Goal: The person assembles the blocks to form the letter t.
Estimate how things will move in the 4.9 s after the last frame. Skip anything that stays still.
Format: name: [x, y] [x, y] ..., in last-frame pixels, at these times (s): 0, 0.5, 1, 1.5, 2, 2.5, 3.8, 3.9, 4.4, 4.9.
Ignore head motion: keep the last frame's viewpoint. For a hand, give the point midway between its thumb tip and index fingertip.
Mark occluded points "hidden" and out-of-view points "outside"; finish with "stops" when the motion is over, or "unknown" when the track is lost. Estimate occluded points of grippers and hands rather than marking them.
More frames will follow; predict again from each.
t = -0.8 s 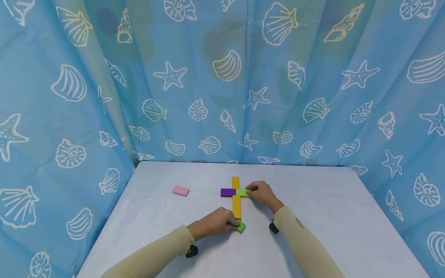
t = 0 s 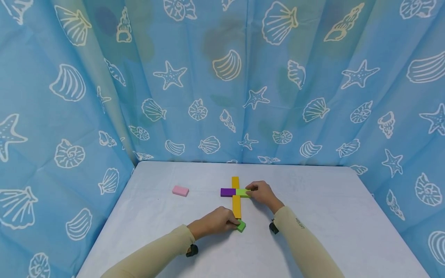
left hand: [242, 222] [242, 222] [241, 222] [234, 219] [235, 222] [232, 221] [224, 222] [226, 221] [236, 209] [238, 211]
right hand: [249, 189] [248, 189] [249, 189] [248, 189] [249, 189] [249, 188] [220, 180] [217, 180] [208, 179] [201, 182]

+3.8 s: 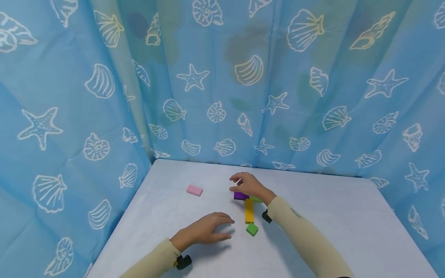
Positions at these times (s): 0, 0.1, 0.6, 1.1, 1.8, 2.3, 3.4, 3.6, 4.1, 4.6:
pink rectangular block: [195, 190] [195, 190] [195, 190] [195, 190] [195, 190] [195, 190] [197, 196] [199, 201] [210, 211] [230, 223]
left hand: [236, 226] [238, 224] [248, 214] [250, 215] [228, 217] [202, 186] [200, 195] [202, 199] [212, 208] [231, 219]
right hand: [233, 183] [230, 183] [222, 181] [214, 183] [253, 186] [259, 191] stops

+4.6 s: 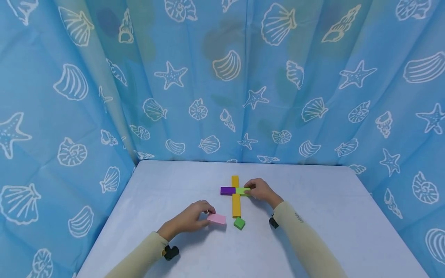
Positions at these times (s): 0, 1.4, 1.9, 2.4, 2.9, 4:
pink rectangular block: [217, 219] [251, 228] [255, 229] stops
left hand: [219, 215] [250, 223] [255, 223] stops

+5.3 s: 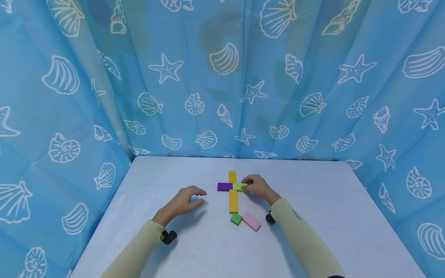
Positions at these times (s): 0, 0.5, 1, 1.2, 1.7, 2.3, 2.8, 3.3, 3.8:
left hand: [210, 195] [236, 210] [254, 214] stops

